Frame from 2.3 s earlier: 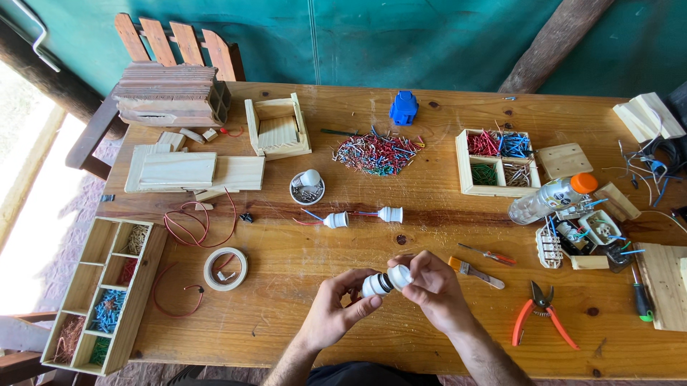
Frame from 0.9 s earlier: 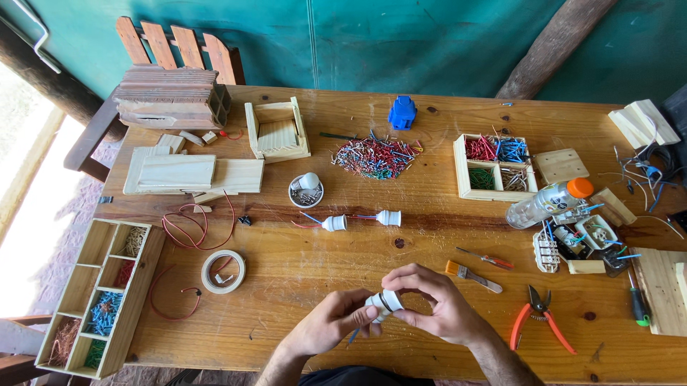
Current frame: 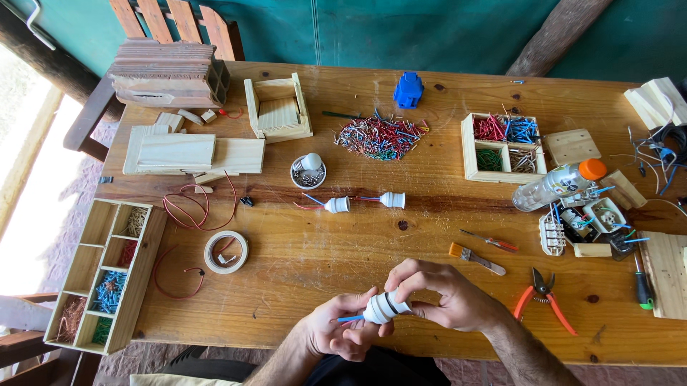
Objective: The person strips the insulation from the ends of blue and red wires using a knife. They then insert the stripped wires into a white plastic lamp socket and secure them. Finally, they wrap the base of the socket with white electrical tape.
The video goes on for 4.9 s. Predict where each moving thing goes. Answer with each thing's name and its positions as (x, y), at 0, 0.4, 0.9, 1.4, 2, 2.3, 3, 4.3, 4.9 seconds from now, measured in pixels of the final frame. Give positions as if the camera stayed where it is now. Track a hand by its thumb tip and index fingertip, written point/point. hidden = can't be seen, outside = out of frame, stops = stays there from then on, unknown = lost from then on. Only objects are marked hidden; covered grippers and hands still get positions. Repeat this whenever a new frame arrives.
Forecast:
white plastic lamp socket with red and blue wires: (385, 307) (392, 294) (386, 283) (383, 278) (380, 280) (378, 284) (379, 294) (388, 289) (387, 283)
left hand: (372, 291)/(384, 334) (386, 312)/(390, 309) (384, 296)/(376, 273) (379, 288)/(373, 274) (373, 281)/(364, 275) (374, 289)/(366, 277) (370, 301)/(362, 289) (374, 293)/(370, 286) (377, 287)/(368, 280)
right hand: (400, 308)/(396, 301) (398, 315)/(392, 284) (395, 274)/(412, 294) (392, 293)/(384, 253) (381, 295)/(390, 275) (382, 301)/(386, 271) (375, 309)/(388, 282) (383, 301)/(397, 282) (383, 290)/(391, 291)

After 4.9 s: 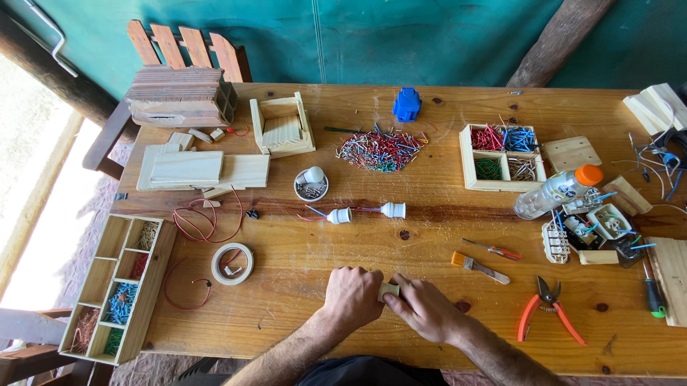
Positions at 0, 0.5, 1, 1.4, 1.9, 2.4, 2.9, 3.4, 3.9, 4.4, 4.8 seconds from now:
white plastic lamp socket with red and blue wires: (388, 291) (384, 291) (382, 295) (382, 291) (375, 297) (378, 297) (377, 291) (381, 276) (395, 255) (400, 249) (404, 253)
left hand: (378, 295)/(369, 288) (372, 296)/(368, 282) (366, 294)/(364, 295) (369, 293)/(363, 289) (368, 301)/(362, 288) (372, 303)/(363, 291) (366, 293)/(359, 286) (381, 286)/(372, 269) (379, 278)/(381, 286) (375, 276)/(376, 271) (374, 271)/(374, 278)
right hand: (382, 297)/(391, 298) (376, 305)/(385, 287) (374, 308)/(386, 287) (371, 302)/(387, 296) (374, 312)/(387, 282) (374, 314)/(393, 290) (374, 300)/(389, 302) (382, 275)/(392, 284) (390, 270)/(390, 258) (389, 259)/(386, 249) (395, 269)/(391, 245)

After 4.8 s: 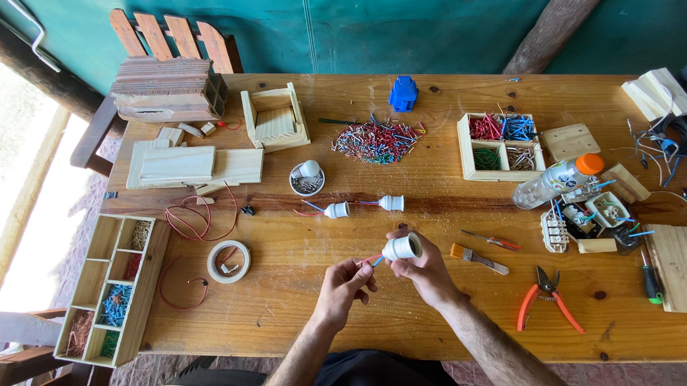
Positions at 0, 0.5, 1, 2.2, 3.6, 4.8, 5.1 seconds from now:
white plastic lamp socket with red and blue wires: (403, 248) (403, 258) (421, 248) (411, 257) (418, 256) (420, 263) (416, 266)
left hand: (372, 266)/(372, 274) (362, 257)/(367, 266) (361, 266)/(358, 258) (371, 274)/(372, 281) (383, 279)/(375, 271) (372, 265)/(369, 261) (368, 266)/(368, 270)
right hand: (393, 265)/(389, 240) (372, 260)/(375, 261) (388, 250)/(395, 254) (379, 268)/(385, 273) (388, 267)/(394, 268) (389, 271)/(393, 273) (384, 269)/(382, 267)

